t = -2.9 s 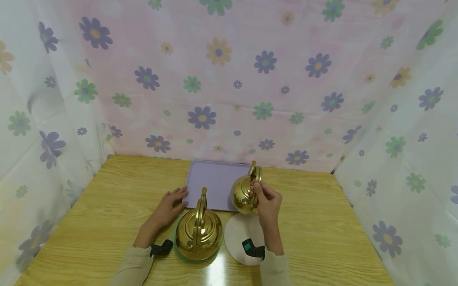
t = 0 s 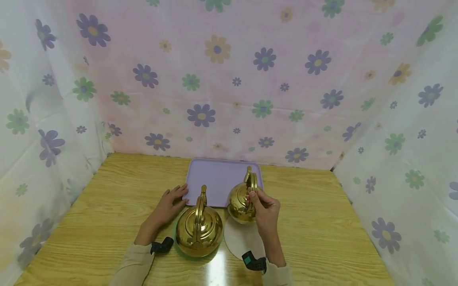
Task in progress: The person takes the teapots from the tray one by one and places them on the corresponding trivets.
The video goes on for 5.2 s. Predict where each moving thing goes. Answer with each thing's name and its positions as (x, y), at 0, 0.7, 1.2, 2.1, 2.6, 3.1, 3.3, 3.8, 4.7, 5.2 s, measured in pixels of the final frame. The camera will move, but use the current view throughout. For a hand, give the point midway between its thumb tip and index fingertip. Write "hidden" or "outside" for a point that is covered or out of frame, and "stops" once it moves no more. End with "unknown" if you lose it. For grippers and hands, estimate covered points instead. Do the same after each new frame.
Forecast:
small gold teapot: (243, 202) (243, 205) (244, 208) (244, 211) (245, 212) (244, 215) (244, 217) (247, 221) (251, 226) (249, 229)
right hand: (246, 190) (246, 194) (245, 198) (246, 203) (247, 206) (246, 208) (246, 209) (248, 214) (253, 218) (252, 222)

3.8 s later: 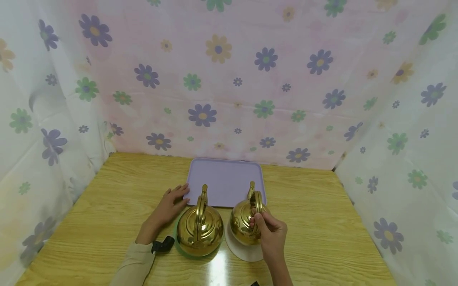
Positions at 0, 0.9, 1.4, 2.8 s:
small gold teapot: (248, 221) (252, 225) (250, 228) (250, 231)
right hand: (249, 214) (254, 217) (253, 222) (250, 224)

